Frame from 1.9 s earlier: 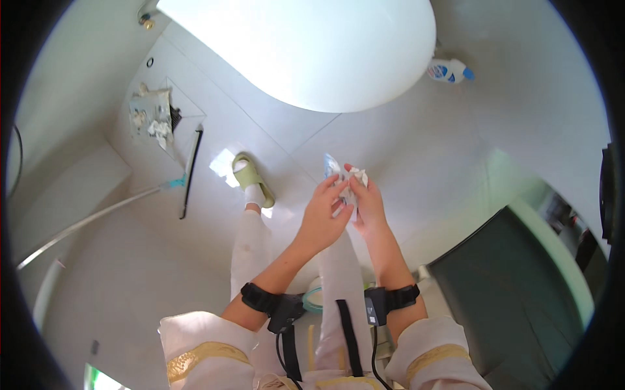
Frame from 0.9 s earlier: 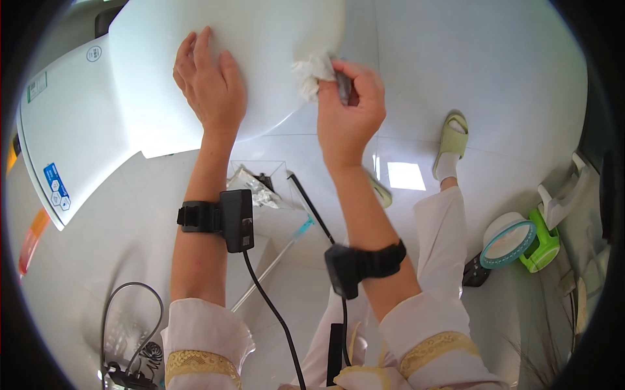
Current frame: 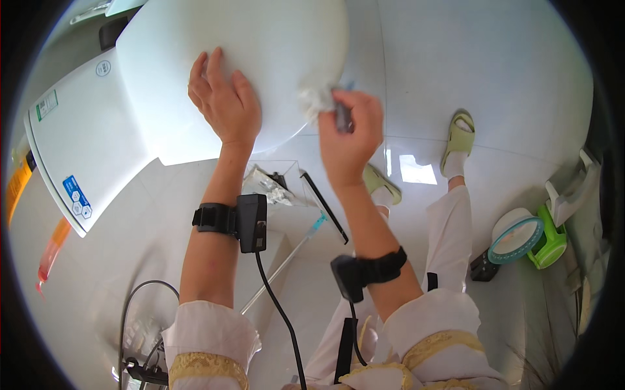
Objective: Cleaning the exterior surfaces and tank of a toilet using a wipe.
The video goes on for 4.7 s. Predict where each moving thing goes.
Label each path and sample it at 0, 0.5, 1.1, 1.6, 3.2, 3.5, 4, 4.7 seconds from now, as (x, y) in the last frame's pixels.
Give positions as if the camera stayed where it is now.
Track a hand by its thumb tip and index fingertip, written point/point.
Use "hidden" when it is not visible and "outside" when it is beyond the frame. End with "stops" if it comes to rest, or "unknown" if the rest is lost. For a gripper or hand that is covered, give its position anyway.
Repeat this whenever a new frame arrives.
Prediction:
crumpled white and blue wipe: (319, 99) (276, 170) (321, 116) (318, 156) (319, 145) (321, 146) (320, 145) (352, 128)
left hand: (236, 74)/(220, 50) (248, 71)/(230, 48) (255, 67)/(240, 43) (255, 65)/(240, 42) (260, 67)/(244, 43) stops
right hand: (321, 118)/(327, 104) (290, 181)/(282, 172) (334, 120)/(339, 110) (331, 157)/(317, 145) (319, 128)/(326, 131) (326, 125)/(327, 127) (324, 122)/(326, 127) (354, 108)/(359, 109)

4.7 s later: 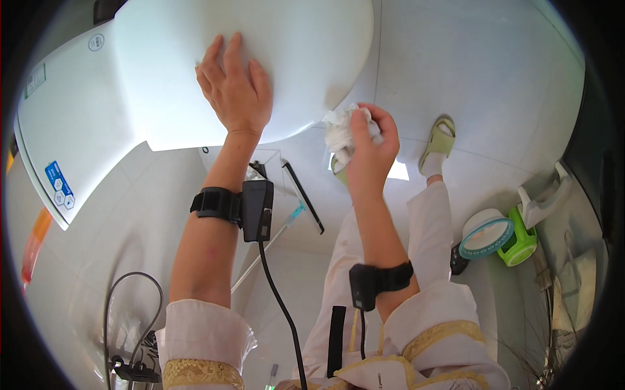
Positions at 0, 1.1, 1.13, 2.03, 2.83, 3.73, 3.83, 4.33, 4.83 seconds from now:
crumpled white and blue wipe: (342, 131) (326, 101) (344, 74) (311, 89) (413, 19) outside outside outside (338, 109)
left hand: (255, 62)/(240, 36) (248, 64)/(235, 38) (250, 63)/(237, 36) (254, 61)/(240, 34) (245, 68)/(230, 40) (257, 73)/(239, 46) (258, 74)/(239, 48) (260, 78)/(244, 50) (237, 62)/(219, 37)
right hand: (347, 112)/(350, 113) (329, 110)/(325, 91) (338, 99)/(337, 78) (320, 109)/(314, 91) (423, 15)/(424, 16) outside outside outside (337, 122)/(346, 98)

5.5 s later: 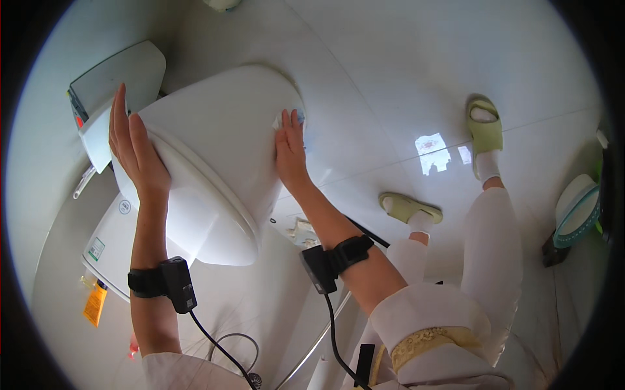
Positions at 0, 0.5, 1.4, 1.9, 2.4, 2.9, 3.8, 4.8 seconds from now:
crumpled white and blue wipe: (285, 123) (248, 68) (282, 75) (287, 133) (265, 56) (304, 102) (271, 56) (303, 137)
left hand: (134, 112)/(123, 84) (140, 120)/(126, 91) (136, 132)/(120, 100) (120, 133)/(110, 101) (115, 144)/(112, 102) (129, 137)/(119, 102) (116, 148)/(110, 105) (122, 137)/(113, 105)
right hand: (277, 134)/(282, 112) (230, 85)/(231, 76) (271, 83)/(271, 77) (260, 138)/(260, 112) (271, 71)/(262, 68) (311, 109)/(303, 102) (268, 57)/(263, 53) (305, 145)/(307, 146)

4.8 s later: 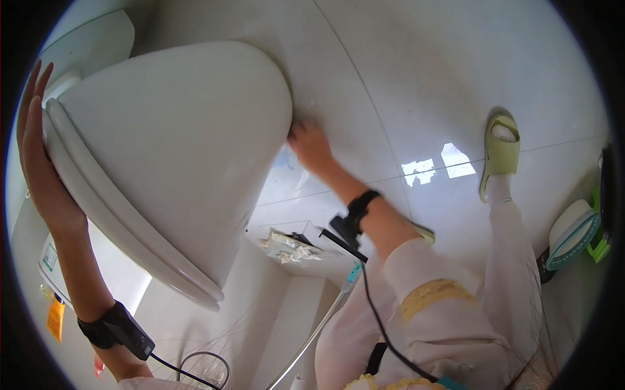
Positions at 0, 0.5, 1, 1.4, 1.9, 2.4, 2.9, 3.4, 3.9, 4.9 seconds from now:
crumpled white and blue wipe: (292, 136) (303, 114) (320, 155) (334, 190) (291, 247) (250, 184) (220, 168) (222, 157) (312, 125) (296, 129)
right hand: (294, 147)/(296, 147) (311, 117)/(311, 114) (375, 121)/(368, 115) (334, 193)/(330, 185) (197, 287)/(195, 286) (164, 263)/(173, 258) (162, 275)/(165, 259) (162, 271)/(165, 254) (158, 267)/(163, 252) (162, 271)/(166, 256)

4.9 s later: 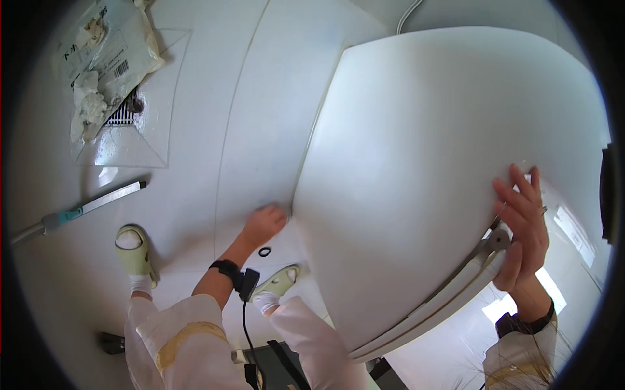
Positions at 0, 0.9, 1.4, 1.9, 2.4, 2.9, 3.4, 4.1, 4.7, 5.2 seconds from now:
crumpled white and blue wipe: (283, 210) (431, 59) (320, 110) (287, 202) (314, 115) (288, 227) (284, 264) (308, 325) (322, 289) (325, 239)
left hand: (277, 222)/(280, 219) (409, 74)/(414, 53) (307, 115)/(313, 112) (284, 212)/(283, 213) (301, 119)/(304, 116) (289, 232)/(289, 231) (282, 265)/(276, 260) (311, 328)/(308, 321) (370, 300)/(392, 289) (378, 317)/(399, 301)
right hand: (515, 240)/(495, 205) (506, 249)/(490, 219) (517, 237)/(498, 209) (518, 221)/(499, 195) (525, 224)/(502, 190) (545, 197)/(513, 169) (499, 224)/(511, 201) (304, 329)/(305, 314) (322, 294)/(323, 285) (324, 243)/(330, 234)

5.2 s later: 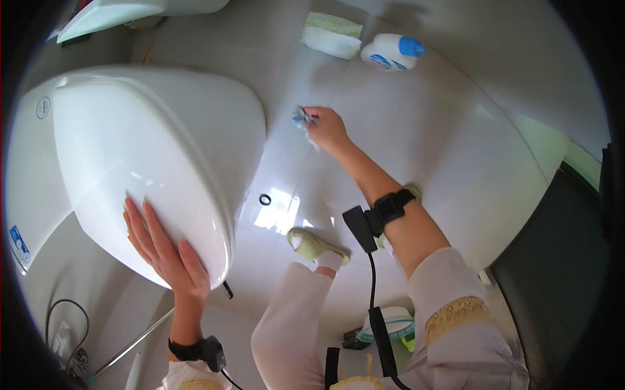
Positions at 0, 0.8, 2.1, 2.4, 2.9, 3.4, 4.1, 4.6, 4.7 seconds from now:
crumpled white and blue wipe: (304, 120) (269, 111) (310, 113) (243, 67) (148, 70) hidden hidden hidden hidden
left hand: (181, 240)/(142, 203) (189, 260)/(144, 219) (222, 230)/(189, 193) (222, 241)/(193, 209) (92, 172)/(75, 170) (86, 164)/(75, 163) (89, 170)/(79, 171) (98, 166)/(84, 169) (91, 163)/(83, 165)
right hand: (310, 123)/(303, 108) (274, 107)/(272, 106) (307, 111)/(305, 109) (264, 59)/(243, 53) (143, 66)/(149, 56) (93, 74)/(110, 70) (85, 79)/(99, 79) unknown

